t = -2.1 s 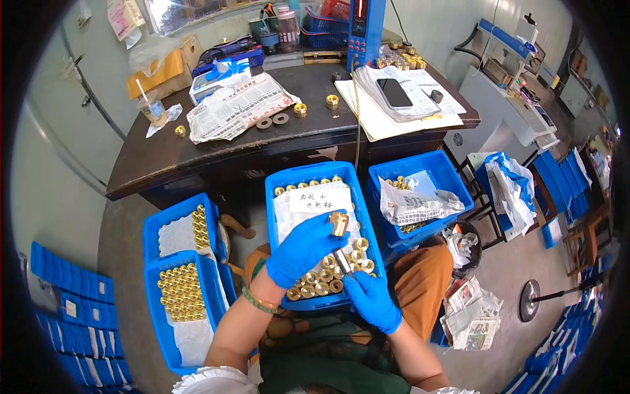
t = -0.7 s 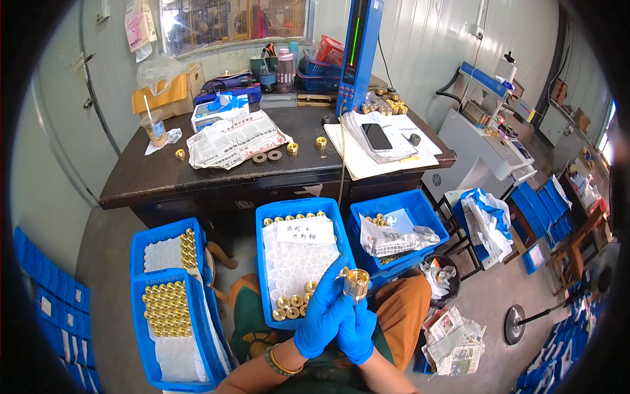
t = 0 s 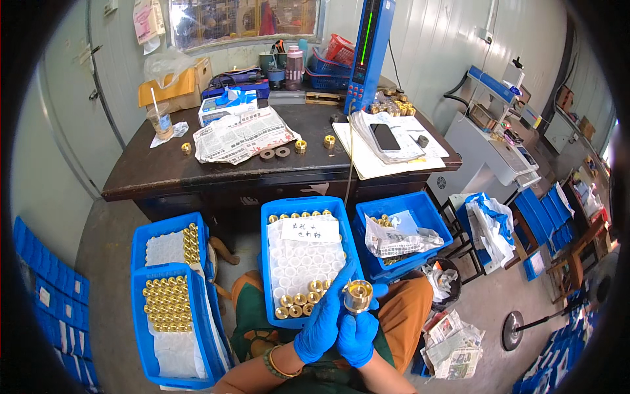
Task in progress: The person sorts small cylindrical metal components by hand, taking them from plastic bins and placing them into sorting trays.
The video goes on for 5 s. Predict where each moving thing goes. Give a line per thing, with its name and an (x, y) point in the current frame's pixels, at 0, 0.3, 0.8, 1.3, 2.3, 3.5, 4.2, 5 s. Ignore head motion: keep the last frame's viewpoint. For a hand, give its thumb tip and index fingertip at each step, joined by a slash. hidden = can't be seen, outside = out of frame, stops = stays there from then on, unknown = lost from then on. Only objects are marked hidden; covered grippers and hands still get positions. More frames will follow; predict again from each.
brass cylindrical fitting: (357, 295) (358, 298) (356, 298) (368, 317) (195, 226) hidden hidden hidden
left hand: (349, 296)/(350, 267) (364, 314)/(345, 265) (355, 318)/(346, 267) (374, 343)/(363, 287) (198, 230)/(197, 222) (179, 247)/(177, 244) (189, 237)/(187, 237) (350, 265)/(353, 251)
right hand: (341, 316)/(341, 301) (336, 318)/(338, 302) (336, 312)/(335, 297) (342, 314)/(340, 299) (343, 302)/(341, 306) (349, 315)/(356, 321) (346, 324)/(349, 315) (346, 309)/(344, 318)

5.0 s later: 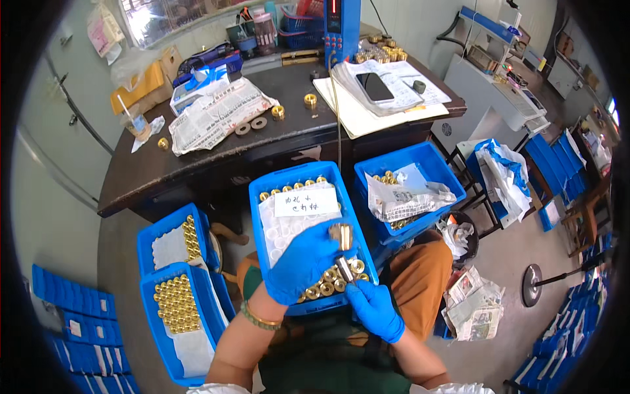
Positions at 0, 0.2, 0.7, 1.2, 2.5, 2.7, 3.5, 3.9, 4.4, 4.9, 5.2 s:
steel plug gauge probe: (345, 270) (343, 270) (342, 297) hidden (320, 270) (320, 271) hidden hidden hidden (359, 264) (370, 251)
brass cylindrical fitting: (342, 236) (332, 252) (325, 286) (338, 289) (284, 238) (303, 254) (329, 282) (341, 290) (345, 295) (187, 222) hidden
left hand: (346, 244)/(349, 226) (335, 268)/(340, 242) (340, 302)/(350, 267) (348, 313)/(342, 265) (275, 240)/(288, 222) (305, 263)/(314, 239) (319, 289)/(333, 262) (352, 316)/(334, 269) (351, 327)/(333, 269) (190, 225)/(189, 216) (185, 255)/(185, 253)
right hand: (349, 292)/(348, 302) (341, 292)/(339, 296) (336, 315)/(333, 323) (331, 313)/(332, 312) (324, 294)/(328, 298) (322, 290)/(322, 294) (319, 307)/(323, 300) (325, 315)/(330, 291) (328, 315)/(334, 294) (352, 279)/(351, 287) (358, 272)/(365, 273)

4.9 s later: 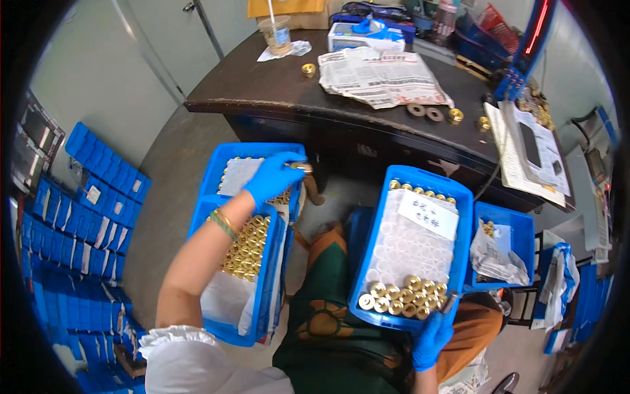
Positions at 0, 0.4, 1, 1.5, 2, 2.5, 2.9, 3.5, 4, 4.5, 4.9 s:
steel plug gauge probe: (450, 303) (463, 296) (473, 305) (460, 341) (425, 314) (437, 320) (437, 311) (436, 299) (436, 290) (440, 286) (444, 289)
brass cylindrical fitting: hidden hidden hidden hidden (449, 298) (453, 314) (449, 333) (451, 335) (423, 257) (419, 269) (400, 279)
left hand: (304, 173)/(305, 162) (262, 191)/(262, 188) (284, 164)/(286, 155) (378, 293)/(377, 280) (443, 311)/(457, 285) (446, 335)/(455, 304) (451, 343)/(464, 316) (456, 357)/(466, 305) (412, 266)/(426, 247) (416, 284)/(405, 239) (382, 283)/(394, 262)
right hand: (437, 314)/(429, 319) (444, 310)/(445, 312) (449, 320)/(444, 325) (445, 352)/(431, 358) (415, 334)/(405, 336) (418, 329)/(423, 331) (420, 343)/(437, 328) (419, 344)/(435, 324) (422, 307)/(419, 312) (429, 300)/(422, 304) (434, 301)/(427, 307)

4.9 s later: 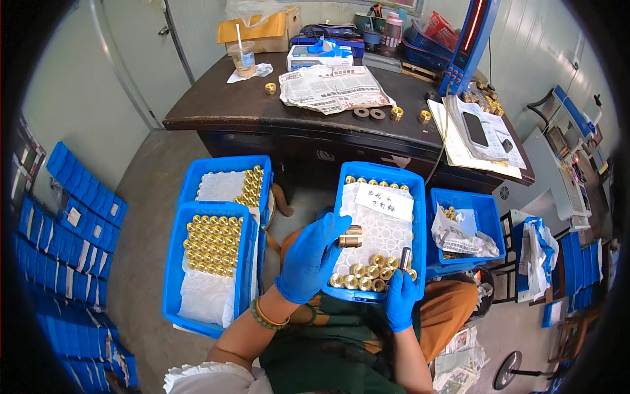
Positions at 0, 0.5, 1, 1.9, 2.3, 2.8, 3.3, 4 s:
steel plug gauge probe: (406, 260) (414, 257) (421, 256) (389, 283) (387, 272) hidden hidden hidden
brass cylindrical fitting: (349, 236) (201, 247) hidden hidden hidden hidden hidden hidden
brass cylindrical fitting: hidden hidden hidden (379, 251) (391, 251) (389, 272) (406, 287) (402, 287)
left hand: (337, 245)/(340, 220) (209, 253)/(196, 227) (183, 260)/(182, 251) (378, 256)/(374, 245) (395, 265)/(398, 247) (414, 288)/(415, 261) (416, 310)/(414, 263) (403, 287)/(407, 256)
right hand: (398, 272)/(394, 280) (409, 269)/(402, 280) (410, 274)/(415, 263) (383, 301)/(378, 309) (376, 287)/(377, 293) (371, 295)/(377, 294) (379, 305)/(391, 286) (376, 303)/(384, 290)

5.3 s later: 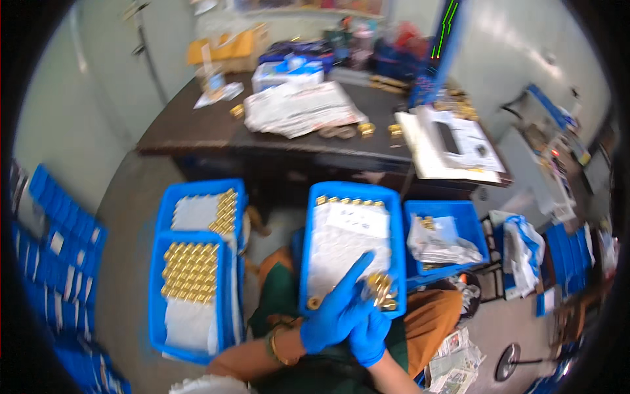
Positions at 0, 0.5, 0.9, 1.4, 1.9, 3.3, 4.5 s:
steel plug gauge probe: hidden (393, 286) (397, 290) (412, 305) (375, 293) hidden hidden
brass cylindrical fitting: hidden hidden hidden (369, 277) (383, 269) (397, 311) (383, 337)
left hand: (369, 298)/(362, 255) (212, 215)/(212, 211) (220, 218)/(221, 218) (368, 280)/(371, 271) (385, 273)/(392, 263) (405, 335)/(407, 289) (388, 361)/(378, 301)
right hand: (351, 314)/(354, 314) (383, 299)/(395, 281) (392, 300)/(405, 286) (400, 317)/(388, 327) (373, 313)/(367, 314) (370, 329)/(377, 311) (351, 338)/(357, 319)

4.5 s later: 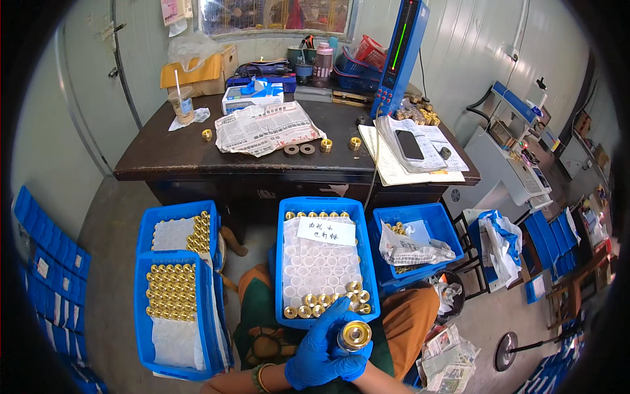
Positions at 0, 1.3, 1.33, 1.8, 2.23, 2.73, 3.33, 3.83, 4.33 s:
steel plug gauge probe: hidden (342, 301) (343, 300) (326, 316) (336, 331) (347, 295) hidden hidden (320, 305)
brass cylindrical fitting: hidden hidden hidden hidden (352, 280) (349, 275) (357, 301) (366, 309) (314, 277)
left hand: (361, 358)/(343, 302) (185, 235)/(184, 233) (189, 234)/(188, 231) (233, 210)/(235, 205) (357, 286)/(352, 279) (355, 287)/(359, 271) (364, 307)/(371, 287) (376, 328)/(372, 288) (314, 289)/(316, 266)
right hand: (325, 340)/(329, 322) (331, 311)/(330, 319) (331, 311)/(330, 319) (318, 325)/(319, 324) (331, 345)/(337, 348) (341, 311)/(342, 315) (337, 322)/(342, 317) (342, 329)/(345, 317) (314, 322)/(316, 323)

